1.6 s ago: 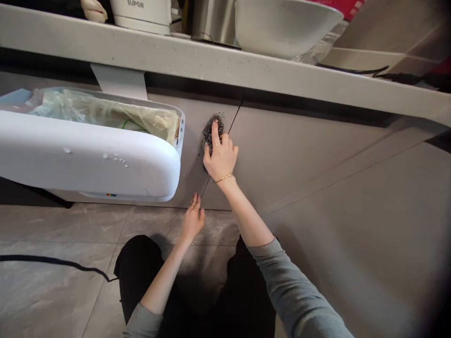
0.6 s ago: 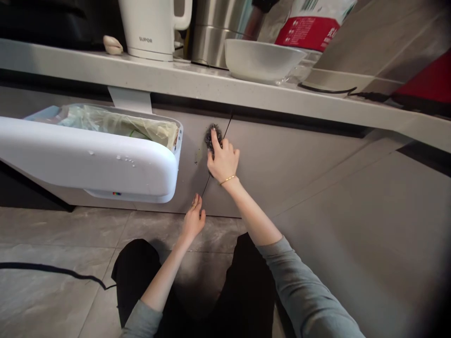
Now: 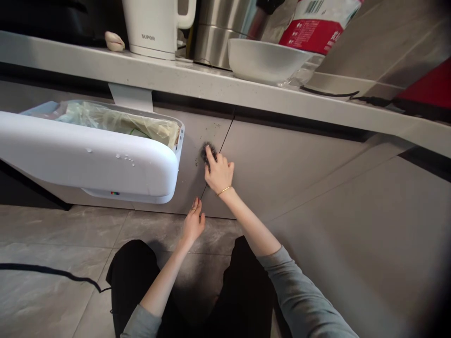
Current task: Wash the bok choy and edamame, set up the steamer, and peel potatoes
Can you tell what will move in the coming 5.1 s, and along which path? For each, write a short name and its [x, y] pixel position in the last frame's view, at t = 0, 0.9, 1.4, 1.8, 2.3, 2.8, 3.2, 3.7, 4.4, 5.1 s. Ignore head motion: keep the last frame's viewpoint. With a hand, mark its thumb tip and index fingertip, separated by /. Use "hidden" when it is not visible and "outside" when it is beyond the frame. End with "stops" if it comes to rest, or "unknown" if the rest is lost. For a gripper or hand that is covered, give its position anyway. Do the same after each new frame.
steel wool scrubber: [209, 153] [374, 162] hidden hidden hidden hidden hidden hidden hidden hidden
white paper towel: hidden hidden hidden hidden hidden hidden hidden [245, 144] [226, 126] [198, 142]
left hand: [202, 214]/[203, 199] [314, 120]/[322, 131] unknown
right hand: [204, 167]/[201, 148] outside unknown

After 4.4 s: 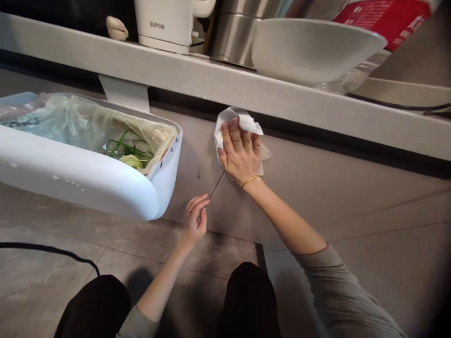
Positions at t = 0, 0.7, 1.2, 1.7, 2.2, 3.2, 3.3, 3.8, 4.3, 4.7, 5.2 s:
white paper towel: [238, 136] [201, 156] [187, 190] [214, 245] [226, 174] [207, 173] [197, 201] [223, 148] [210, 186] [221, 149] [198, 119]
left hand: [203, 210]/[210, 202] [200, 219]/[207, 215] [190, 227]/[197, 223] [202, 228]/[200, 214] [205, 221]/[209, 211] [192, 226]/[196, 219] [191, 228]/[196, 222] [188, 228]/[193, 225] [184, 231]/[190, 230] [195, 228]/[203, 229] [198, 232]/[207, 234]
right hand: [219, 149]/[220, 126] [205, 171]/[191, 157] [201, 189]/[198, 189] [213, 202]/[209, 209] [230, 170]/[223, 157] [210, 180]/[201, 172] [205, 195]/[197, 189] [216, 155]/[211, 146] [208, 190]/[200, 190] [214, 158]/[201, 155] [200, 133]/[180, 138]

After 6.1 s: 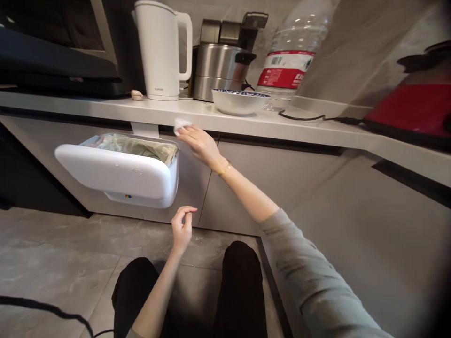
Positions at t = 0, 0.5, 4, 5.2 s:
white paper towel: [182, 125] [112, 80] hidden hidden
blue and white patterned bowl: [240, 101] [240, 101] [240, 101] outside
shelled green edamame: hidden [239, 86] [239, 86] outside
left hand: [190, 211]/[196, 211] [170, 107]/[176, 104] unknown

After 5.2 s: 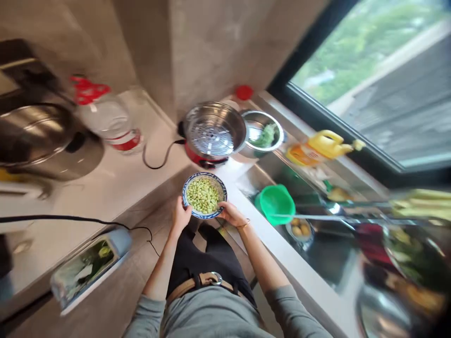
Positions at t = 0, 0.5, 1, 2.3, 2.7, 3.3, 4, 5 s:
green plastic colander: [276, 204] [276, 204] [276, 204] [276, 204] [276, 204] [278, 216] [282, 211] [282, 210]
blue and white patterned bowl: [204, 195] [310, 212] [299, 206] [305, 209] [300, 202] [264, 178] [263, 184] [263, 184]
shelled green edamame: [204, 195] [308, 212] [290, 201] [275, 197] [275, 203] [275, 212] [275, 207] [277, 214]
left hand: [190, 206]/[188, 200] [301, 219]/[301, 205] [291, 215]/[295, 210] [291, 213]/[292, 210] [294, 212]/[300, 214] [266, 187]/[267, 186] [275, 195]/[271, 192] [283, 205]/[288, 203]
right hand: [217, 205]/[215, 197] [315, 209]/[311, 211] [304, 208]/[300, 208] [314, 210]/[310, 208] unknown

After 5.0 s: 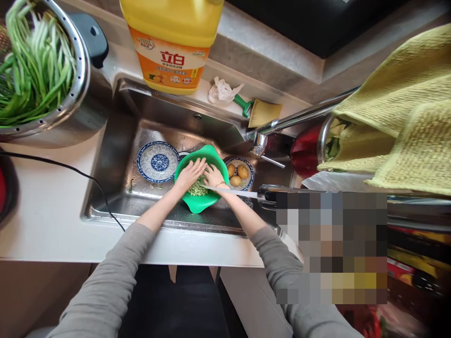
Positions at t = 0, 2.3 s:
left hand: [196, 174]/[203, 164] [207, 174]/[208, 167]

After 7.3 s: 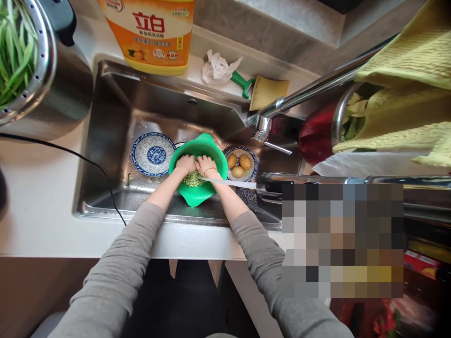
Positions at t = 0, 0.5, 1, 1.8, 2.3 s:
shelled green edamame: [193, 177] [192, 171] [191, 164] [199, 171] [190, 184]

